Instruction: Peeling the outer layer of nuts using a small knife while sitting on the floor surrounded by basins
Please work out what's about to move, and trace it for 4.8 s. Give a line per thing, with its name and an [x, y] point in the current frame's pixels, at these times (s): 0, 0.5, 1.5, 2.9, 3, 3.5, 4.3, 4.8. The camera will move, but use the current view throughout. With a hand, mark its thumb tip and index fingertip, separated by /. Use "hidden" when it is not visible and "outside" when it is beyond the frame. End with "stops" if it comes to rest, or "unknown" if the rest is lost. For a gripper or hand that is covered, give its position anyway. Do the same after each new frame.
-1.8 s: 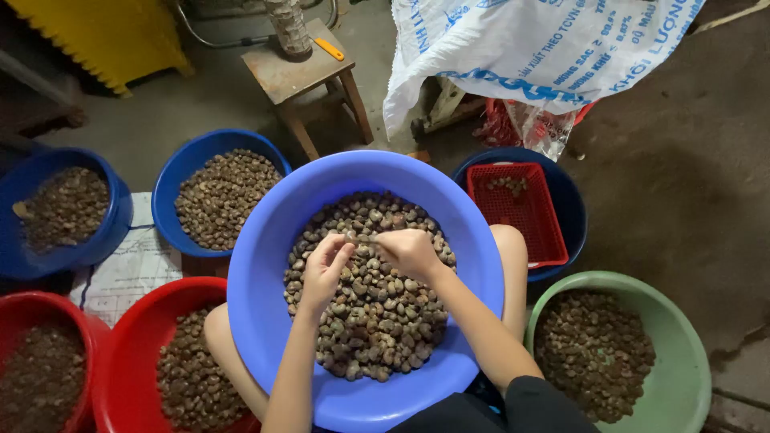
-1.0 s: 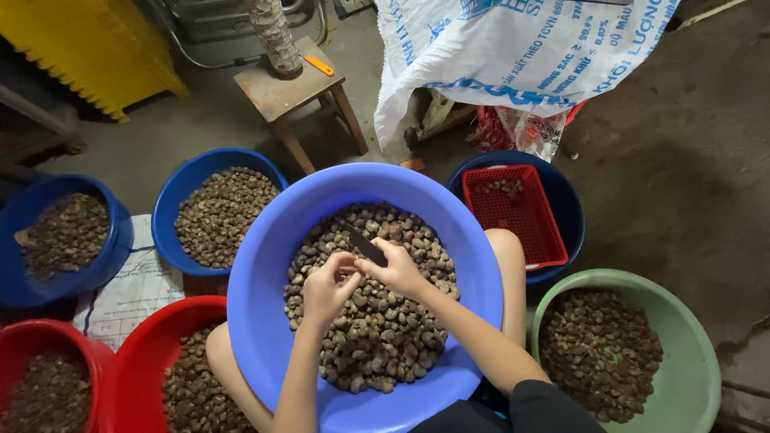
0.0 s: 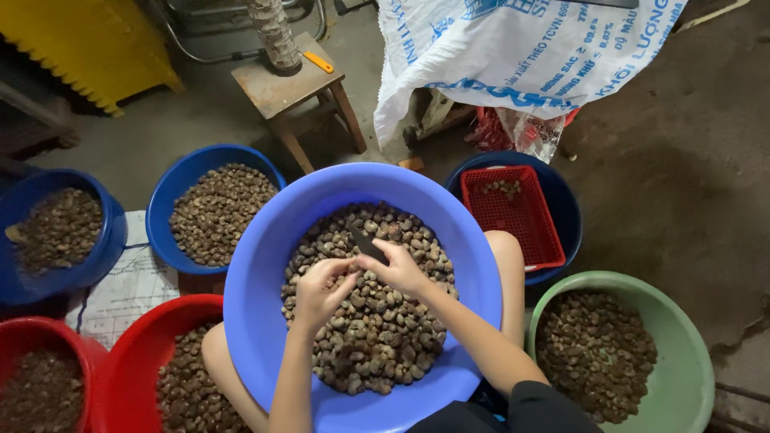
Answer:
small dark knife: [367, 245] [369, 247] [359, 242] [369, 241] [369, 242] [365, 250] [495, 199] [376, 241]
small brown nut: [355, 263] [352, 260] [338, 254] [355, 260] [357, 257] [348, 256] hidden hidden
left hand: [358, 272]/[355, 259] [351, 264]/[356, 267] [342, 258]/[343, 276] [356, 271]/[364, 279] [359, 269]/[370, 282] [348, 263]/[356, 273] [387, 307]/[387, 292] [367, 264]/[359, 257]
right hand: [359, 258]/[364, 260] [356, 259]/[362, 260] [367, 250]/[366, 254] [359, 258]/[360, 258] [358, 257]/[359, 258] [370, 249]/[382, 255] [467, 197]/[483, 193] [366, 255]/[367, 245]

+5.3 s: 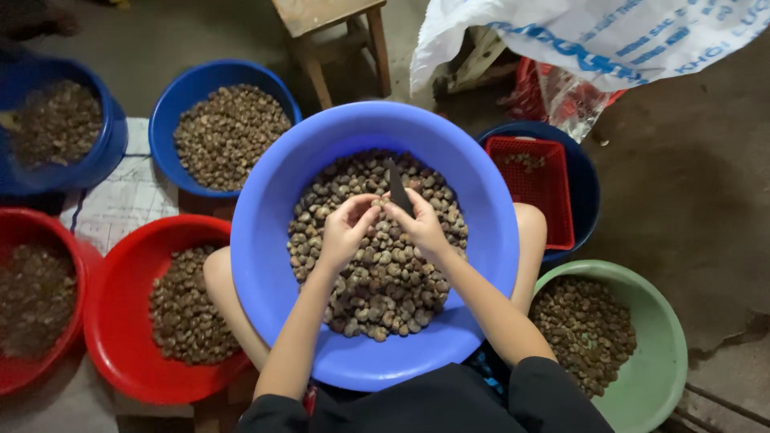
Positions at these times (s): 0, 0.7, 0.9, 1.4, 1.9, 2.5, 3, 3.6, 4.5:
small dark knife: [399, 192] [394, 207] [401, 198] [402, 185] [403, 189] [402, 209] [400, 199] [402, 199] [397, 214]
small brown nut: [378, 202] [359, 191] [359, 191] [396, 212] [389, 212] [364, 200] [383, 217] [388, 213] [376, 211]
left hand: [377, 211]/[377, 199] [359, 197]/[356, 187] [357, 199]/[355, 187] [391, 220]/[396, 209] [380, 215]/[391, 224] [362, 205]/[371, 212] [383, 222]/[382, 221] [391, 224]/[391, 205] [376, 216]/[382, 216]
right hand: [385, 208]/[387, 195] [398, 216]/[398, 208] [406, 209]/[405, 201] [399, 200]/[398, 213] [392, 205]/[391, 211] [401, 210]/[404, 216] [402, 207]/[410, 219] [393, 210]/[396, 222] [399, 212]/[408, 224]

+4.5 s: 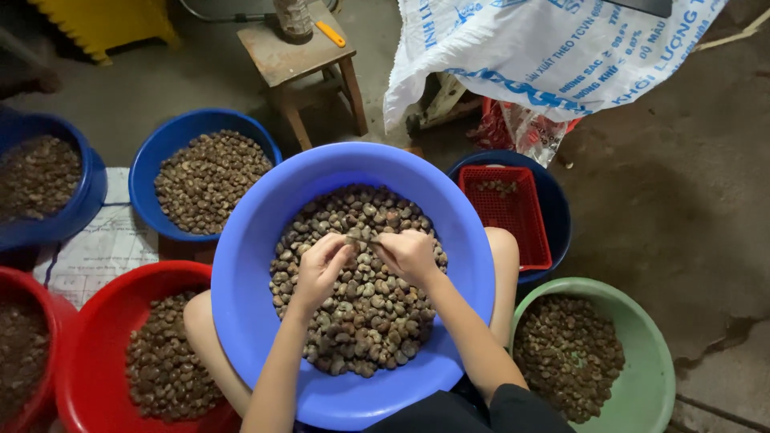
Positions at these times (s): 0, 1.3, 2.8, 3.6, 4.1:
small dark knife: [372, 243] [480, 187] [371, 221] [372, 231] [381, 232]
left hand: [351, 246]/[357, 245] [347, 252]/[333, 241] [370, 250]/[361, 231] [351, 241]/[357, 243] [371, 258]/[368, 251]
right hand: [373, 241]/[384, 251] [455, 178]/[470, 179] [369, 235]/[362, 239] [377, 236]/[386, 242] [365, 246]/[376, 249]

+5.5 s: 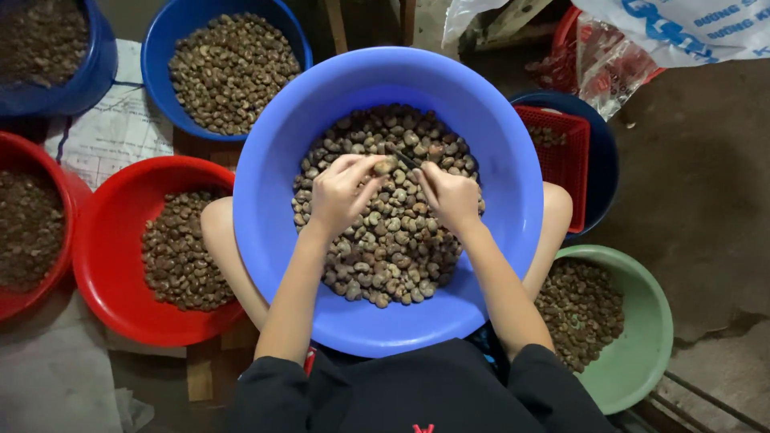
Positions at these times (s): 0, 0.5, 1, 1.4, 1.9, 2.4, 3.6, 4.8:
small dark knife: [407, 160] [415, 157] [411, 157] [486, 138] [566, 103] [477, 130] [409, 158] [416, 156]
small brown nut: [384, 166] [400, 177] [394, 175] hidden hidden hidden hidden hidden
small brown nut: hidden hidden hidden hidden hidden hidden [376, 160] [410, 186]
left hand: [382, 175]/[381, 158] [401, 187]/[402, 173] [392, 184]/[393, 172] [406, 189]/[403, 170] [384, 215]/[381, 218] [399, 201]/[395, 198] [375, 169]/[371, 154] [407, 191]/[409, 181]
right hand: [421, 171]/[425, 176] [408, 171]/[401, 178] [420, 166]/[432, 176] [455, 147]/[463, 144] [547, 106]/[546, 107] [461, 139]/[462, 145] [417, 162]/[429, 173] [411, 168]/[412, 176]

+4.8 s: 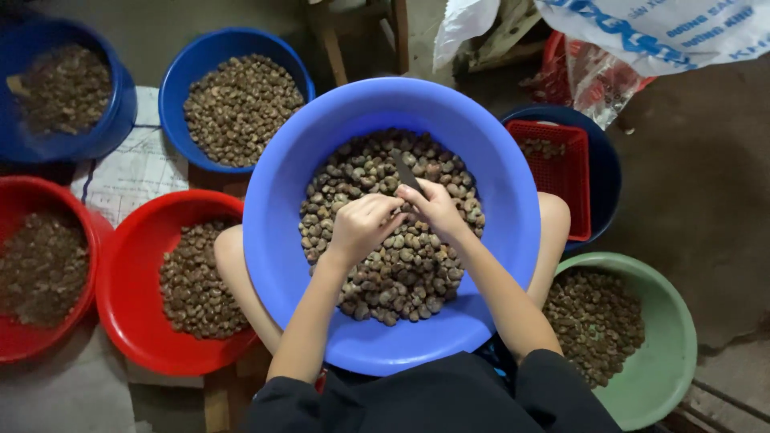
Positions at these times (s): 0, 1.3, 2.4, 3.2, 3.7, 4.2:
small brown nut: [402, 204] [384, 192] [393, 198] stops
left hand: [400, 210]/[401, 200] [384, 204]/[388, 198] [396, 206]/[392, 193] [386, 206]/[393, 194] [397, 217]/[390, 206] [390, 205]/[389, 217]
right hand: [403, 188]/[404, 195] [408, 187]/[423, 195] [416, 192]/[432, 204] [421, 184]/[436, 193] [396, 201]/[402, 208] [401, 194]/[400, 200]

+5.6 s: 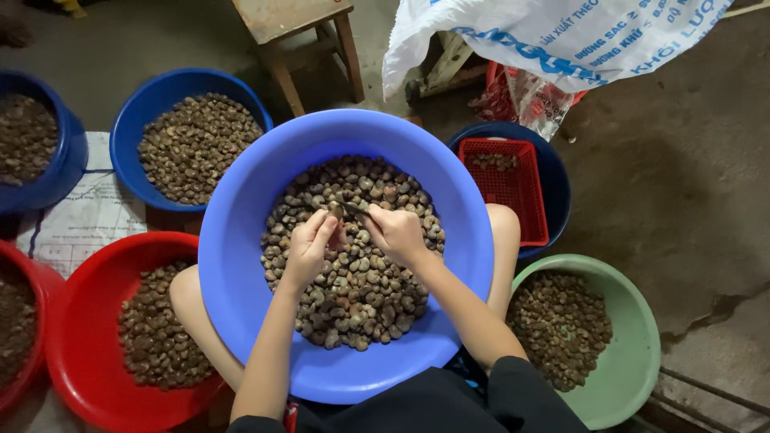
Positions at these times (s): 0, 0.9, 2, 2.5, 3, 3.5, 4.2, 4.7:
small dark knife: [356, 209] [379, 213] [393, 196] [371, 208] [380, 202] [363, 212] stops
small brown nut: [336, 212] [350, 222] hidden hidden hidden hidden hidden hidden
left hand: [332, 219]/[343, 240] [350, 230]/[354, 237] [341, 254]/[344, 255] [352, 217]/[351, 220] [353, 218]/[364, 218] [345, 218]/[354, 218] stops
right hand: [362, 217]/[373, 222] [363, 222]/[367, 217] [383, 199]/[388, 189] [356, 221]/[357, 216] [368, 211]/[365, 212] [370, 217]/[367, 213] stops

